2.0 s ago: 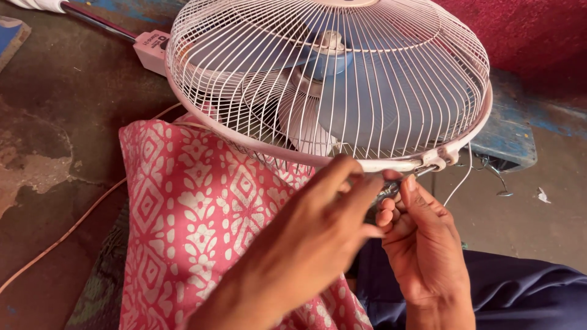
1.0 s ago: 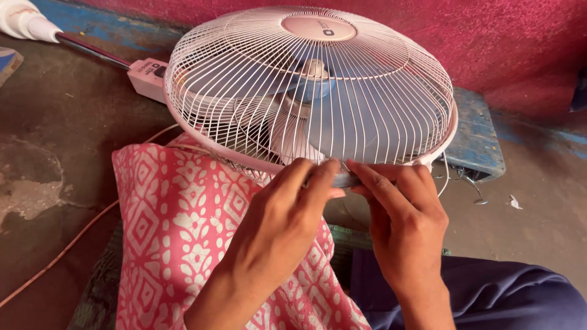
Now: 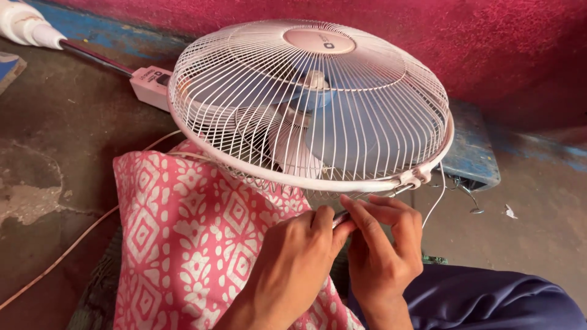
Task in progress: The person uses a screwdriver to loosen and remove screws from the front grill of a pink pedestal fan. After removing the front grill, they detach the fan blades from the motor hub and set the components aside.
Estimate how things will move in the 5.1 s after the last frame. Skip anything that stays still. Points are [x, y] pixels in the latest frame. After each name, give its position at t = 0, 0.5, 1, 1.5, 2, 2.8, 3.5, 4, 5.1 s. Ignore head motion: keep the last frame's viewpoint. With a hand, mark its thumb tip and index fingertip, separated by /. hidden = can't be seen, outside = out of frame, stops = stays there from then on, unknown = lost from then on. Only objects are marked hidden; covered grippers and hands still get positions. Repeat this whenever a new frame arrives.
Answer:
small screwdriver: [345, 216] [357, 201] [342, 218] [354, 211] [357, 208] [372, 205] [375, 208] [381, 203] [373, 203]
left hand: [350, 225]/[326, 226] [354, 224]/[358, 190] [366, 247]/[360, 208] [372, 248]/[356, 216] [341, 232]/[359, 214] [381, 211]/[358, 204] [371, 221]/[347, 225] [375, 218]/[356, 203] [391, 211]/[366, 204]
right hand: [353, 220]/[351, 194] [371, 203]/[369, 182] [363, 211]/[369, 192] [366, 214]/[374, 196] [376, 211]/[375, 196] [390, 218]/[402, 204] [398, 217]/[413, 217] [386, 212]/[371, 194] [384, 217]/[391, 202]

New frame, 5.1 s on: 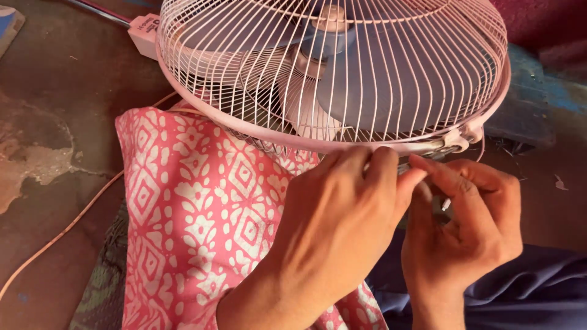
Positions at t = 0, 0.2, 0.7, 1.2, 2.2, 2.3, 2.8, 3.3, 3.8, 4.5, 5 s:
small screwdriver: [404, 162] [397, 178] [413, 169] [415, 164] [403, 170] [417, 161] [428, 176] [423, 162] [412, 164] [420, 171] [420, 183]
left hand: [430, 172]/[395, 163] [391, 198]/[396, 159] [413, 183]/[381, 187] [378, 191]/[393, 153] [371, 195]/[374, 165] [384, 193]/[390, 163] [394, 217]/[391, 193] [393, 201]/[393, 179] [408, 181]/[386, 160] [427, 190]/[381, 197] [411, 216]/[391, 190]
right hand: [416, 180]/[427, 161] [419, 181]/[424, 162] [418, 180]/[440, 164] [427, 167]/[427, 144] [417, 181]/[423, 164] [422, 184]/[431, 172] [440, 188]/[450, 182] [418, 174]/[427, 167] [412, 182]/[422, 153] [475, 172]/[484, 151] [404, 190]/[427, 162]

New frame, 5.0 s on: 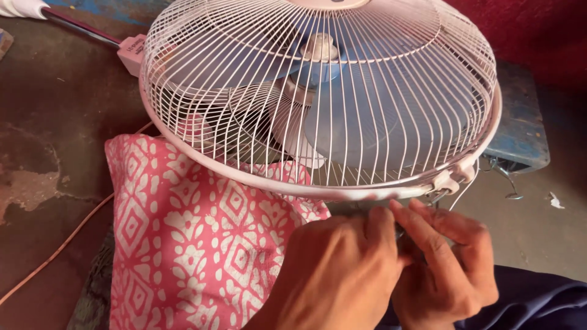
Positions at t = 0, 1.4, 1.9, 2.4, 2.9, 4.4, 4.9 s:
small screwdriver: [404, 220] [413, 189] [419, 195] [421, 200] [419, 204] [430, 193] [420, 195]
left hand: [395, 255]/[374, 227] [393, 245]/[393, 207] [402, 237]/[397, 202] [390, 228]/[387, 212] [377, 233]/[377, 222] [381, 223]/[391, 194] [373, 201]/[380, 192]
right hand: [388, 226]/[409, 201] [434, 211]/[468, 194] [458, 169]/[464, 155] [445, 182]/[463, 149] [446, 187]/[472, 141] [451, 176]/[475, 148] [453, 175]/[473, 156]

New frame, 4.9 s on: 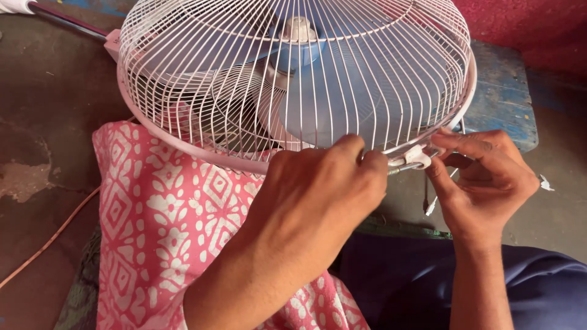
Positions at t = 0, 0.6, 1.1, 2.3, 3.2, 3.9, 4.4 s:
small screwdriver: [390, 171] [394, 171] [401, 170] [398, 175] [402, 169] [407, 162] [404, 167]
left hand: [346, 178]/[353, 169] [347, 188]/[369, 150] [359, 206]/[367, 185] [355, 213]/[365, 198] [375, 211]/[374, 195] [377, 197]/[384, 167] [377, 199]/[373, 188]

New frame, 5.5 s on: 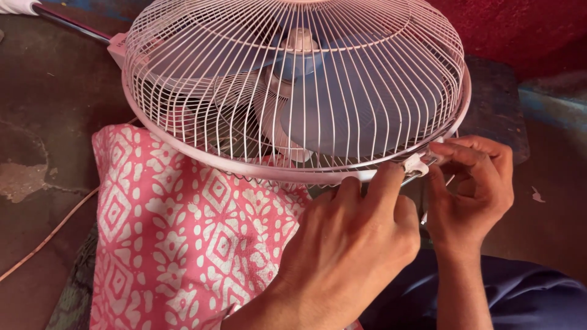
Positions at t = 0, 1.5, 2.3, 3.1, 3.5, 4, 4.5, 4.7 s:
small screwdriver: [405, 182] [405, 179] [404, 179] [388, 191] [398, 180] [399, 187] stops
left hand: [375, 219]/[367, 222] [379, 227]/[378, 208] [374, 207]/[384, 194] [389, 211]/[389, 175] [357, 224]/[377, 169] [367, 218]/[378, 186] [362, 223]/[381, 173] [368, 221]/[374, 186]
right hand: [429, 163]/[437, 150] [425, 158]/[438, 151] [422, 168]/[436, 149] [400, 181]/[413, 166] [408, 173]/[416, 171] [407, 178]/[465, 131] [410, 177]/[443, 138] [411, 175]/[441, 139]

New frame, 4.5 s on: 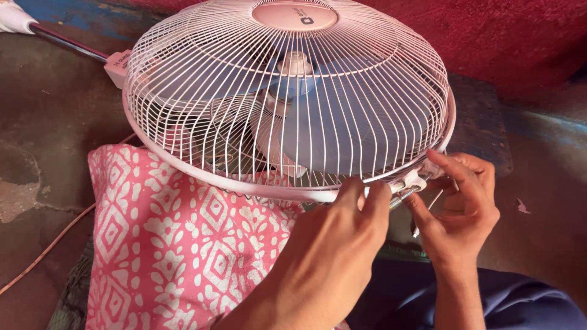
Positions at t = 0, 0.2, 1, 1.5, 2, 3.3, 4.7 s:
small screwdriver: [393, 203] [394, 202] [403, 195] [404, 194] [402, 195] [401, 201] [397, 216]
left hand: [358, 236]/[374, 188] [364, 235]/[369, 201] [378, 224]/[371, 198] [376, 220]/[370, 198] [379, 228]/[374, 207] [366, 239]/[371, 200] [392, 245]/[388, 236]
right hand: [403, 191]/[432, 154] [404, 188]/[430, 154] [413, 186]/[428, 157] [411, 185]/[428, 159] [414, 186]/[431, 159] [416, 183]/[428, 163] [430, 170]/[436, 165]

